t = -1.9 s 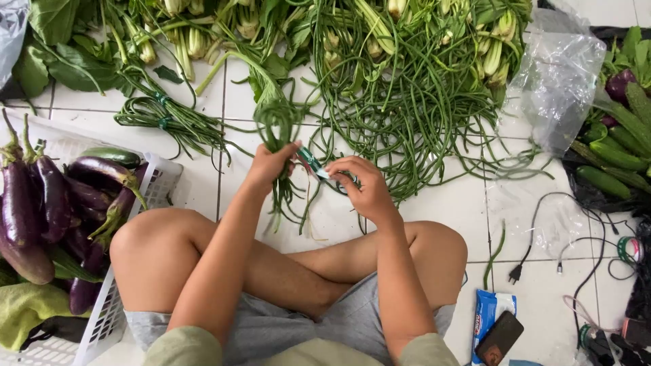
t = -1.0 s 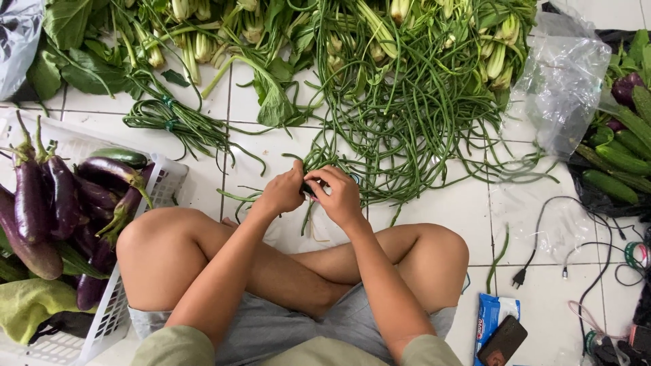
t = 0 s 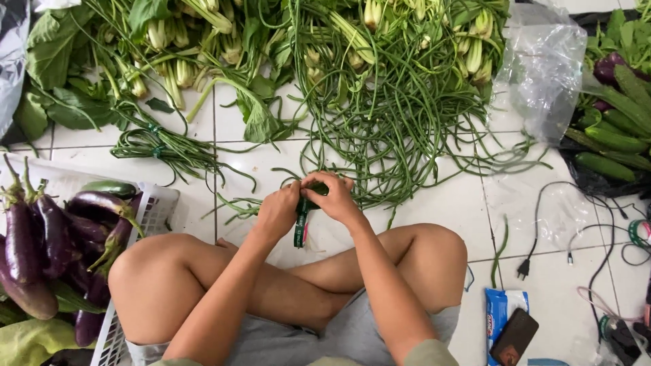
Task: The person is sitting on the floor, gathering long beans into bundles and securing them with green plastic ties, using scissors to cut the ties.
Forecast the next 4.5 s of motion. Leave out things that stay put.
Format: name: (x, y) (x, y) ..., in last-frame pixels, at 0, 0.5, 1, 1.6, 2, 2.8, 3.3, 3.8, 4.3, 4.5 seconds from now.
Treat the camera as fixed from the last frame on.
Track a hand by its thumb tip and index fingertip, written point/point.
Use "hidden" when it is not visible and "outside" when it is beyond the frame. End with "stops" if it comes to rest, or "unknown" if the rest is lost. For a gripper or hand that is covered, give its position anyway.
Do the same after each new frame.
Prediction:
taped bundle of long beans: (300, 193) (299, 199) (301, 203) (301, 194) (301, 174) (315, 209) (301, 198) (289, 171) (296, 167) (285, 166)
green tape roll: (301, 232) (299, 224) (301, 226) (305, 219) (304, 199) (317, 188) (304, 183) (309, 179) (310, 182) (314, 182)
left hand: (286, 206)/(294, 191) (297, 191)/(305, 188) (291, 217)/(295, 199) (307, 190)/(297, 197) (294, 171)/(284, 186) (318, 211)/(304, 214) (310, 204)/(291, 213) (293, 181)/(292, 187) (291, 166)/(293, 177) (281, 161)/(287, 175)
right hand: (300, 189)/(301, 187) (314, 198)/(308, 194) (304, 201)/(309, 199) (324, 168)/(324, 156) (312, 186)/(308, 187) (323, 171)/(315, 173) (314, 161)/(297, 174) (315, 171)/(313, 186) (314, 179)/(310, 182) (321, 177)/(318, 183)

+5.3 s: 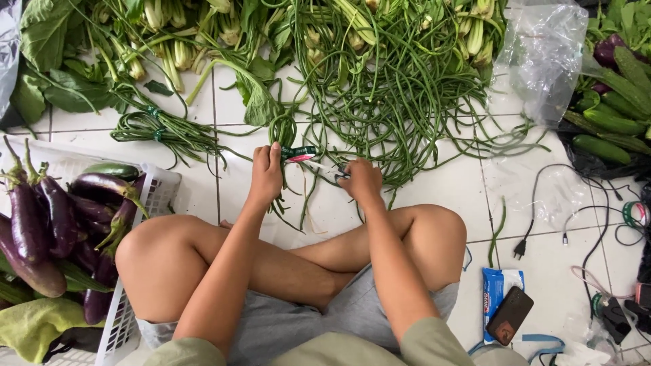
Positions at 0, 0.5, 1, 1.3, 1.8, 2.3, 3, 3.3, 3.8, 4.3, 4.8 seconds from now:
taped bundle of long beans: (281, 145) (277, 144) (281, 147) (289, 150) (292, 152) (291, 152) (260, 148) (250, 144) (297, 171) (279, 159) (216, 132)
green tape roll: (300, 155) (299, 147) (305, 150) (312, 154) (316, 157) (314, 158) (313, 152) stops
scissors with black and blue handles: (334, 171) (318, 204) (309, 195) (311, 192) (309, 192) (307, 192) (325, 190) (347, 185) (346, 191) stops
left hand: (276, 143)/(281, 160) (269, 139)/(277, 153) (274, 143)/(283, 154) (281, 147)/(289, 160) (285, 150)/(291, 165) (284, 150)/(290, 166) (278, 145)/(267, 151) (264, 141)/(252, 144) (302, 164)/(303, 163) (288, 160)/(267, 150) (287, 153)/(269, 127)
right hand: (340, 182)/(347, 177) (317, 201)/(314, 219) (318, 188)/(306, 213) (320, 182)/(307, 206) (318, 182)/(306, 205) (314, 185)/(302, 207) (319, 188)/(318, 199) (350, 192)/(358, 200) (314, 191)/(303, 186) (275, 196)/(281, 195) (214, 160)/(222, 133)

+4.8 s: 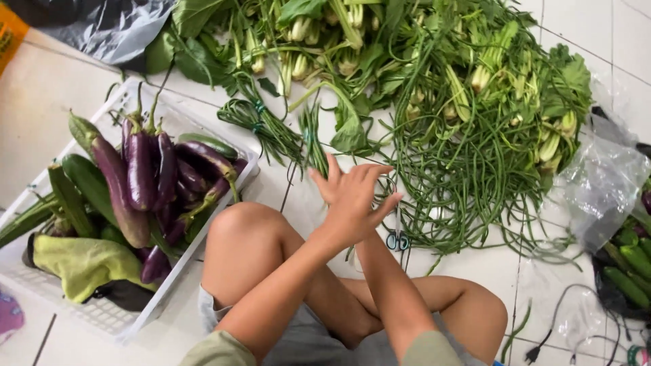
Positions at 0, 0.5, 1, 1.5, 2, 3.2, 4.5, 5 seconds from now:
taped bundle of long beans: (312, 140) (261, 108) stops
bunch of long beans: hidden hidden hidden hidden hidden (402, 202) (353, 187) (355, 187)
left hand: (398, 196)/(391, 167) (395, 190)/(390, 177) (403, 224)/(400, 212) (375, 229)/(371, 211) (378, 228)/(374, 214) (400, 210)/(400, 209) (366, 167)/(373, 173) (365, 168)/(375, 166)
right hand: (305, 165)/(318, 143) (296, 177)/(296, 163) (407, 222)/(402, 213) (410, 215)/(422, 207) (410, 207)/(413, 198) (395, 225)/(388, 228) (366, 173)/(368, 166) (370, 173)/(378, 159)

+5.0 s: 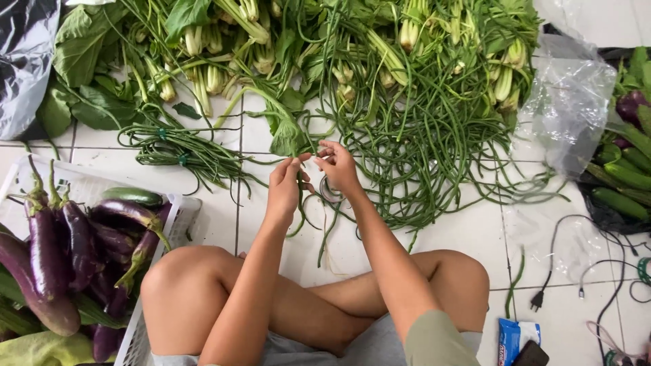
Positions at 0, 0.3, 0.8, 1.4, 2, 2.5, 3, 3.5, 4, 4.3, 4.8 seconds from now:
bunch of long beans: (300, 181) (307, 185) (313, 168) (303, 176) (314, 195) (339, 223) (315, 186) (306, 172) (307, 169) (306, 168) (336, 182)
left hand: (295, 161)/(308, 155) (300, 161)/(316, 159) (309, 164)/(325, 160) (299, 163)/(315, 166) (316, 182)/(326, 188) (350, 194)/(351, 215) (320, 176)/(328, 186) (308, 167)/(316, 183) (308, 168)/(316, 184) (308, 167)/(315, 181) (342, 185)/(349, 196)
right hand: (315, 161)/(320, 144) (319, 197)/(320, 185) (341, 216)/(336, 205) (370, 199)/(368, 196) (379, 192)/(371, 186) (318, 290)/(306, 300) (327, 320)/(317, 321) (387, 178)/(397, 172) (403, 180)/(405, 179) (410, 173)/(403, 168) (389, 186)/(388, 176)

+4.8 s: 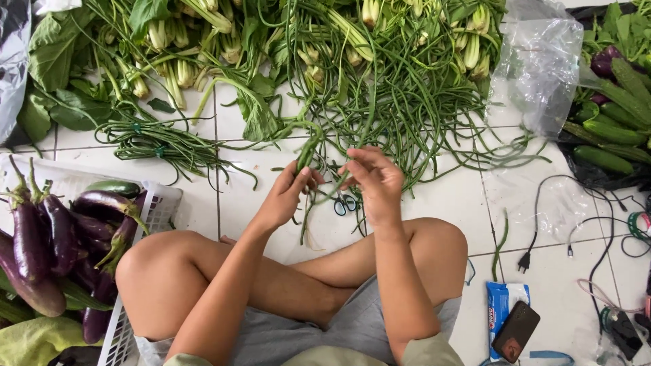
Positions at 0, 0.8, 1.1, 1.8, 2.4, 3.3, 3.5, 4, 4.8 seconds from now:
bunch of long beans: (304, 163) (280, 157) (232, 141) (235, 142) (284, 170) (230, 144) (232, 144) (241, 143) (265, 151)
left hand: (310, 165)/(319, 177) (278, 151)/(288, 160) (229, 135)/(243, 144) (235, 136)/(248, 146) (268, 146)/(297, 164) (228, 141)/(244, 157) (231, 141)/(246, 156) (240, 142)/(253, 158) (268, 147)/(278, 166)
right hand: (351, 161)/(350, 152) (351, 152)/(352, 146) (324, 196)/(327, 189) (351, 151)/(357, 145) (347, 208)/(336, 202) (345, 166)/(347, 165) (344, 168)/(346, 173) (375, 142)/(371, 126) (450, 219)/(456, 168)

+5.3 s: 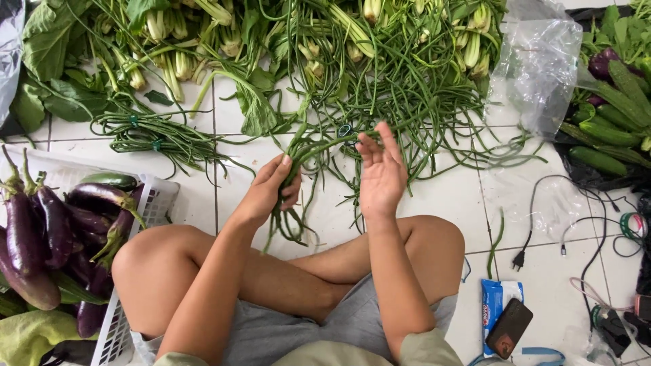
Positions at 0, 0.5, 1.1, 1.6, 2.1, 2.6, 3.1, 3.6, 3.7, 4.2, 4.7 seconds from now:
green tape roll: (311, 161) (311, 161) (311, 161) (311, 161) (311, 161) (311, 161) hidden hidden hidden (311, 161) (296, 148)
bunch of long beans: (291, 168) (299, 172) (308, 179) (337, 164) (311, 139) (323, 137) (310, 150) (301, 157) (289, 149) (269, 147) (249, 143)
left hand: (284, 156)/(301, 167) (300, 174)/(300, 187) (298, 196)/(298, 191) (309, 181)/(302, 190) (303, 160)/(299, 167) (304, 160)/(311, 162) (332, 202)/(302, 162) (304, 182)/(293, 178) (299, 176)/(288, 175) (291, 167)/(275, 171) (275, 147)/(275, 152)
right hand: (383, 152)/(381, 124) (301, 210)/(336, 129) (329, 191)/(328, 197) (377, 178)/(377, 190) (315, 166)/(318, 172) (343, 156)/(337, 167) (328, 158)/(303, 149) (360, 164)/(306, 152) (326, 153)/(316, 162) (316, 178)/(314, 174) (305, 174)/(307, 165)

